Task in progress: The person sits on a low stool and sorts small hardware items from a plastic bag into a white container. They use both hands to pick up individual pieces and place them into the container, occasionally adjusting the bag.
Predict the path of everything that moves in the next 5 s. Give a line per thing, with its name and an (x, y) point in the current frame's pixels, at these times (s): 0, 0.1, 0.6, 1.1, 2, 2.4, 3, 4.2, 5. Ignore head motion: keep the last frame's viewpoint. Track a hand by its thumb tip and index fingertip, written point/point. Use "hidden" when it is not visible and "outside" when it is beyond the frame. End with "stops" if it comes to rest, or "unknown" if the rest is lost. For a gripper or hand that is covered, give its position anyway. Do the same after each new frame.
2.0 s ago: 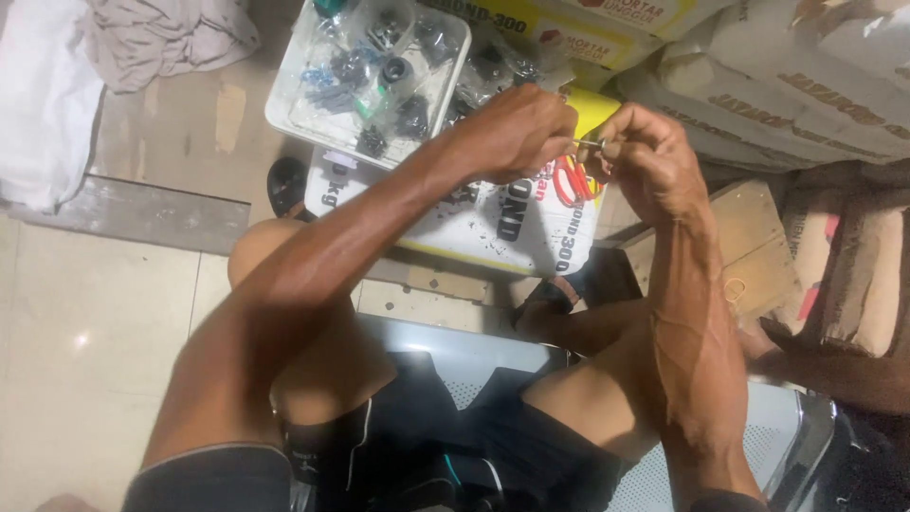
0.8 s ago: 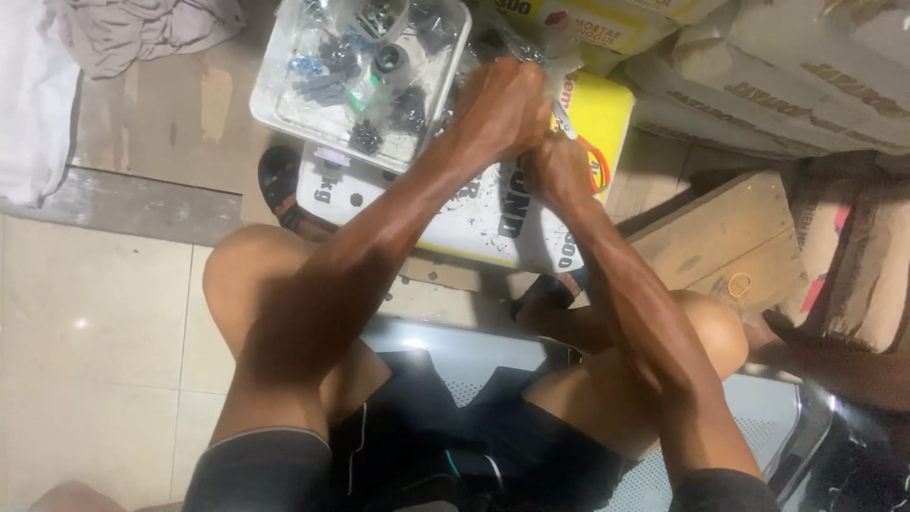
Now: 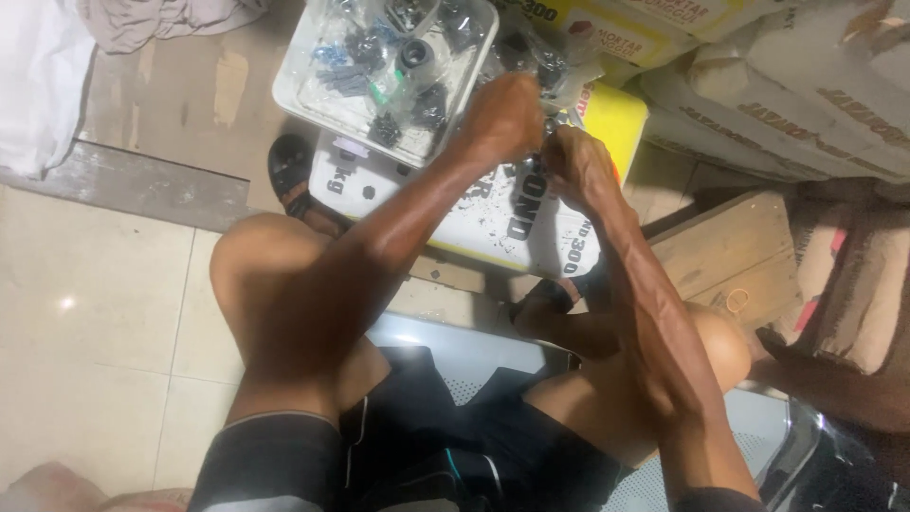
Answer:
small metal screw: hidden hidden hidden hidden hidden hidden (614, 152) (594, 131) hidden
left hand: (522, 118)/(534, 120) (526, 116)/(532, 119) (585, 102)/(579, 100) (555, 133)/(552, 134) (527, 95)/(535, 111) (547, 22)/(559, 31) (593, 142)/(600, 154) (582, 109)/(581, 99) (521, 87)/(526, 102)
right hand: (561, 167)/(551, 159) (565, 158)/(553, 157) (576, 124)/(580, 127) (591, 125)/(585, 121) (559, 156)/(551, 169) (541, 172)/(541, 168) (646, 153)/(633, 149) (601, 121)/(610, 127) (585, 162)/(572, 161)

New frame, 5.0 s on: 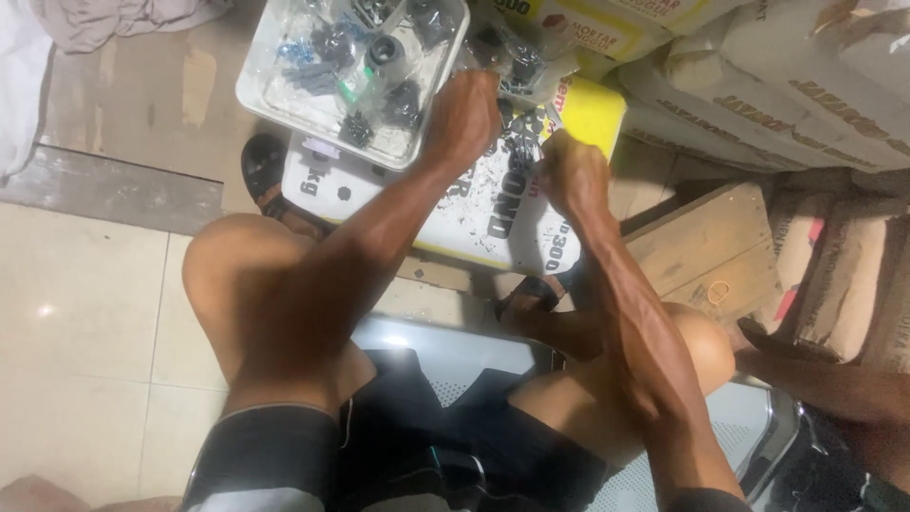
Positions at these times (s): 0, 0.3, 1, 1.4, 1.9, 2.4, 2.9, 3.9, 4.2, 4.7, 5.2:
small metal screw: hidden hidden hidden (566, 130) (583, 110) (557, 121) (533, 136) hidden hidden hidden hidden
left hand: (493, 81)/(499, 97) (517, 81)/(523, 64) (531, 101)/(529, 119) (558, 125)/(557, 138) (541, 103)/(541, 113) (538, 108)/(543, 110) (513, 107)/(523, 96) (494, 77)/(499, 85) (501, 77)/(506, 64) (520, 93)/(517, 107) (549, 143)/(545, 153)
right hand: (560, 156)/(548, 155) (543, 151)/(536, 170) (532, 144)/(518, 141) (578, 138)/(579, 140) (590, 112)/(596, 92) (554, 115)/(570, 123) (545, 140)/(540, 138) (544, 149)/(554, 170) (548, 145)/(542, 156) (529, 129)/(524, 133) (593, 161)/(606, 126)

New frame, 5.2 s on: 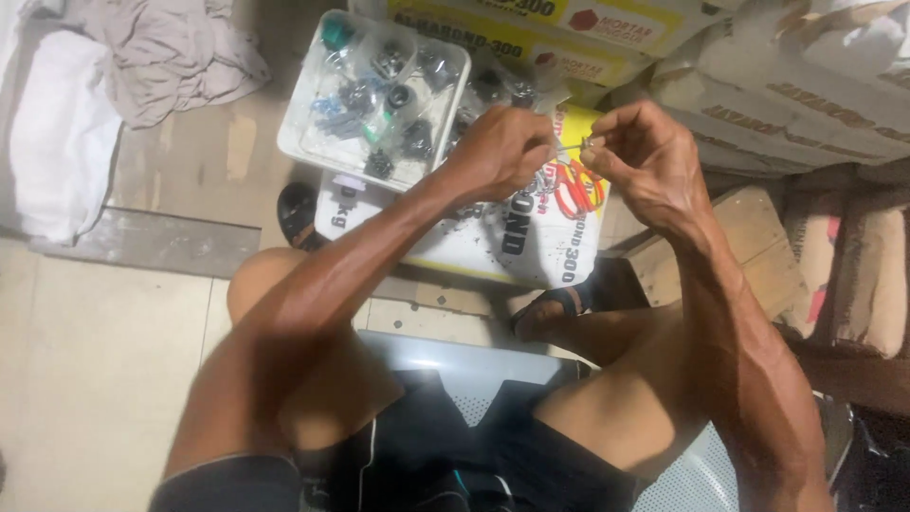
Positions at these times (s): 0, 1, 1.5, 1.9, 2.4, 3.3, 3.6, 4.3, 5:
small metal screw: (574, 146) (543, 176) (555, 152) (542, 154) hidden hidden hidden hidden hidden
small metal screw: hidden hidden hidden hidden hidden hidden (508, 153) (549, 126) (571, 124)
left hand: (542, 153)/(539, 163) (536, 170)/(533, 183) (556, 142)/(549, 146) (537, 147)/(534, 153) (499, 135)/(500, 129) (520, 125)/(528, 126) (511, 146)/(522, 140) (530, 130)/(523, 137) (564, 111)/(546, 99)
right hand: (580, 162)/(587, 131) (549, 175)/(549, 171) (556, 160)/(566, 153) (535, 160)/(548, 159) (547, 190)/(545, 189) (507, 181)/(507, 185) (507, 169)/(510, 168) (571, 125)/(567, 111) (566, 121)/(569, 119)

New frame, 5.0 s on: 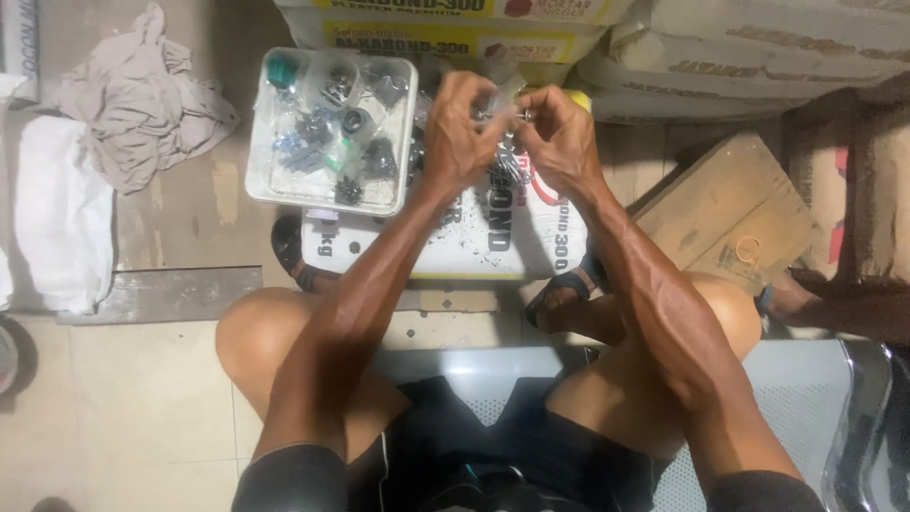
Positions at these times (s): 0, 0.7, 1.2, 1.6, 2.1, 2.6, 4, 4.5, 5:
small metal screw: hidden hidden hidden (491, 160) (493, 129) (505, 131) hidden hidden hidden
left hand: (513, 103)/(494, 95) (464, 142)/(468, 139) (452, 169)/(458, 172) (478, 156)/(480, 159) (477, 136)/(480, 144) (486, 132)/(493, 142) (455, 185)/(457, 188) (489, 167)/(491, 162) (478, 148)/(487, 147)
right hand: (515, 115)/(518, 112) (522, 179)/(516, 173) (522, 180)/(514, 159) (491, 174)/(484, 161) (505, 131)/(504, 123) (515, 135)/(512, 122) (506, 184)/(506, 184) (492, 166)/(492, 157) (510, 146)/(504, 135)

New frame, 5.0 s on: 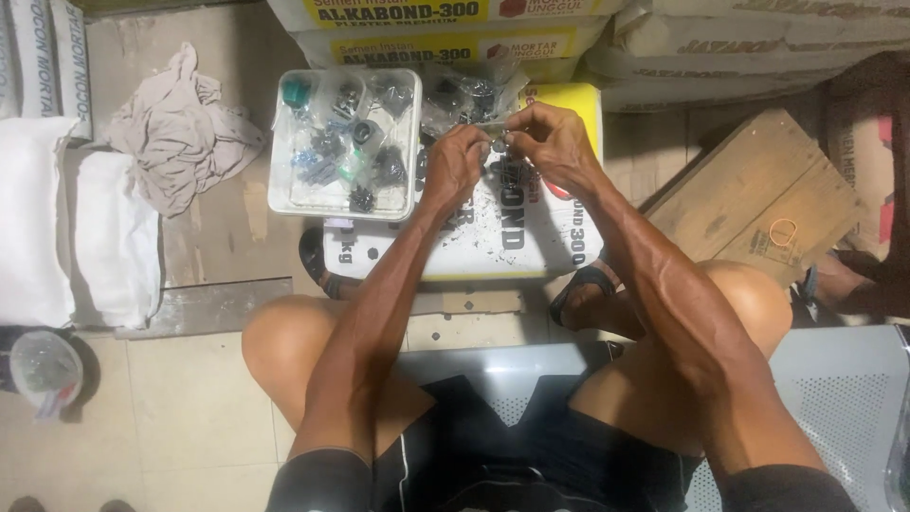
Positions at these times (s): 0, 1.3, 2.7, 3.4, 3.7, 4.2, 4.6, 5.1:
small metal screw: hidden hidden (492, 131) (494, 151) (497, 154) (501, 138) (506, 134) hidden
left hand: (481, 146)/(490, 144) (465, 162)/(464, 165) (472, 136)/(474, 142) (483, 157)/(484, 164) (489, 159)/(494, 165) (498, 137)/(492, 147) (497, 123)/(492, 137) (466, 163)/(468, 165)
right hand: (509, 140)/(502, 129) (535, 181)/(528, 169) (500, 136)/(499, 123) (497, 155)/(498, 154) (502, 156)/(502, 156) (510, 136)/(508, 140) (512, 133)/(516, 135) (528, 185)/(519, 170)

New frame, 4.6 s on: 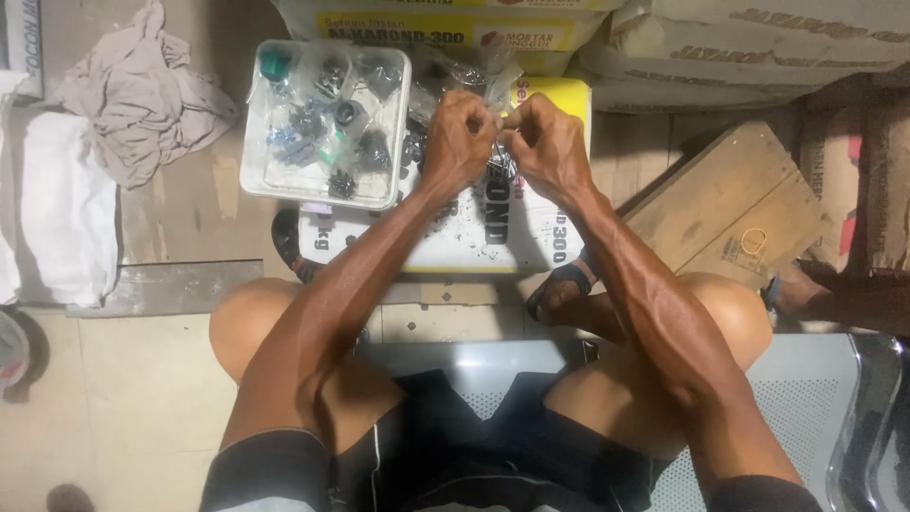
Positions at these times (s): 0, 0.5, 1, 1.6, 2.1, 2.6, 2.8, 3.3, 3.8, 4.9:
left hand: (493, 116)/(487, 131) (457, 155)/(459, 157) (465, 161)/(465, 162) (437, 137)/(441, 133) (441, 141)/(443, 133) (460, 122)/(466, 126) (456, 119)/(464, 120) (446, 126)/(441, 132) (448, 150)/(451, 153) (451, 139)/(456, 133)
right hand: (509, 129)/(513, 131) (520, 182)/(511, 166) (508, 167)/(510, 169) (488, 158)/(477, 147) (481, 154)/(469, 144) (475, 134)/(472, 133) (472, 129)/(476, 100) (463, 163)/(460, 168) (486, 180)/(483, 182) (485, 154)/(471, 139)

